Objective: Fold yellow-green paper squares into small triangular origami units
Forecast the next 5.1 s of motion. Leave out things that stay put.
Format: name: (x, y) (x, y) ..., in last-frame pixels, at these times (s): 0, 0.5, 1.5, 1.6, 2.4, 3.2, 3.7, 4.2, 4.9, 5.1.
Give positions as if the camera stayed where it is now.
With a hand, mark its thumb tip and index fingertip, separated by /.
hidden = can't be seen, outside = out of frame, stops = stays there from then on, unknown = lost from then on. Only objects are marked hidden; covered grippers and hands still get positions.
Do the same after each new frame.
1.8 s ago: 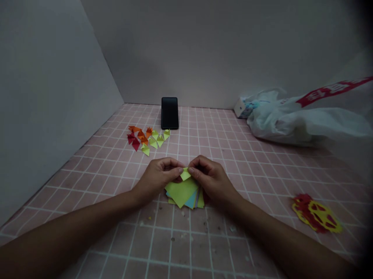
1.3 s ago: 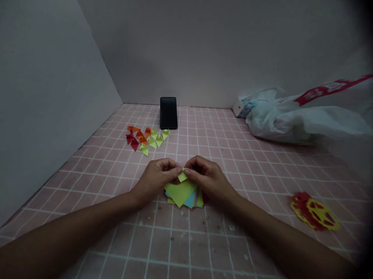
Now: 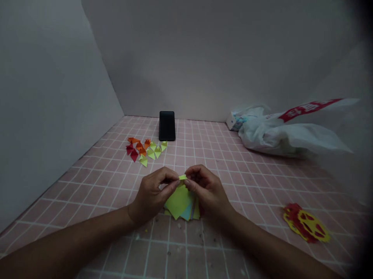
left hand: (178, 181)/(178, 183) (179, 182)/(176, 181) (178, 175)/(175, 180) (178, 176)/(175, 180) (182, 179)/(177, 184) (183, 182)/(177, 189) stops
right hand: (184, 181)/(186, 177) (183, 182)/(186, 183) (186, 184)/(181, 183) (186, 184)/(179, 183) (186, 181)/(184, 183) (188, 178)/(190, 179) (185, 177)/(188, 171) (185, 178)/(187, 172) (180, 181)/(187, 188) (185, 173)/(188, 189)

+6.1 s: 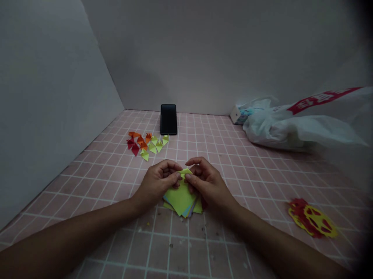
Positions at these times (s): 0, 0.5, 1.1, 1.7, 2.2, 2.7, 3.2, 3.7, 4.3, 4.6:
right hand: (184, 174)/(186, 167) (186, 173)/(188, 174) (184, 175)/(187, 176) (184, 174)/(186, 179) (184, 175)/(186, 180) (184, 178)/(184, 170) (186, 178)/(183, 180) (188, 175)/(188, 171) (185, 176)/(187, 180) (186, 174)/(189, 181)

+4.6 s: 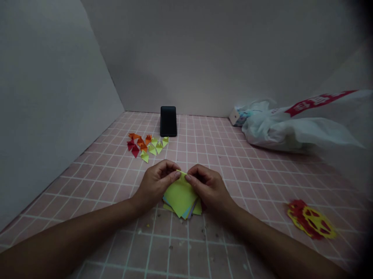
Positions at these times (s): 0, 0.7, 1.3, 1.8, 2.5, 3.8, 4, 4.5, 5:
small folded yellow-green paper: (182, 174) (184, 176) (183, 177) (183, 173) (183, 185) (185, 179) stops
left hand: (181, 173)/(179, 172) (179, 175)/(180, 175) (180, 174)/(179, 177) (179, 172)/(180, 168) (183, 178)/(181, 180) (190, 183)/(183, 183) (186, 178)/(184, 183) stops

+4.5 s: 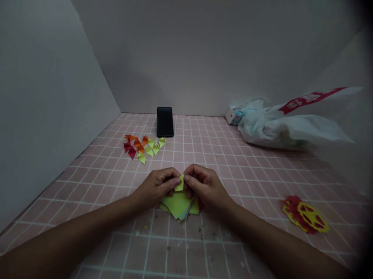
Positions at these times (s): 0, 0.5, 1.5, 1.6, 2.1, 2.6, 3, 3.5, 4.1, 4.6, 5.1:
left hand: (181, 181)/(180, 186) (182, 179)/(179, 184) (176, 181)/(174, 188) (176, 182)/(174, 189) (174, 180)/(172, 187) (175, 181)/(171, 188) (181, 184)/(180, 187) (185, 184)/(180, 187) (184, 183)/(175, 192) (187, 180)/(176, 184) (191, 195)/(181, 195)
right hand: (182, 178)/(185, 181) (183, 174)/(185, 179) (182, 179)/(183, 180) (182, 179)/(183, 181) (180, 180)/(182, 180) (180, 181)/(183, 182) (180, 179)/(184, 183) (183, 174)/(188, 181) (181, 177)/(186, 183) (180, 169)/(186, 177) (183, 180)/(189, 190)

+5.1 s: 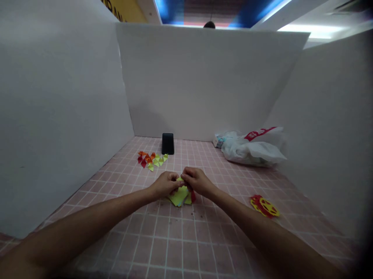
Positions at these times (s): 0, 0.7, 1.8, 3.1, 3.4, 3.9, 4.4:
small folded yellow-green paper: (180, 179) (177, 190) (174, 196) (180, 193) (181, 199) (177, 193) (177, 194)
left hand: (186, 183)/(180, 186) (180, 187)/(173, 191) (177, 187)/(172, 197) (181, 192)/(176, 200) (182, 198)/(176, 204) (179, 188)/(175, 193) (178, 189)/(176, 195)
right hand: (181, 176)/(185, 181) (178, 187)/(181, 192) (176, 195)/(179, 202) (181, 187)/(185, 198) (179, 190)/(184, 199) (177, 191)/(183, 202) (178, 193)/(181, 203)

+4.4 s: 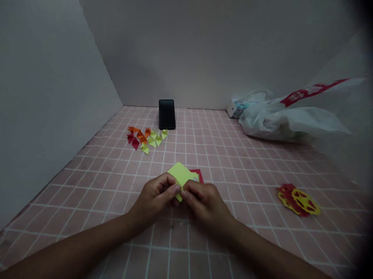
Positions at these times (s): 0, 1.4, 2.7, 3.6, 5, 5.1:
small folded yellow-green paper: (180, 194) (181, 185) (180, 186) (180, 190) (182, 193) (182, 193)
left hand: (181, 187)/(178, 194) (178, 182)/(174, 184) (181, 188)/(180, 188) (179, 187)/(180, 191) stops
right hand: (180, 192)/(186, 206) (186, 186)/(182, 186) (186, 189)/(183, 191) (184, 187)/(183, 190) (185, 189)/(184, 195) (185, 189)/(184, 195)

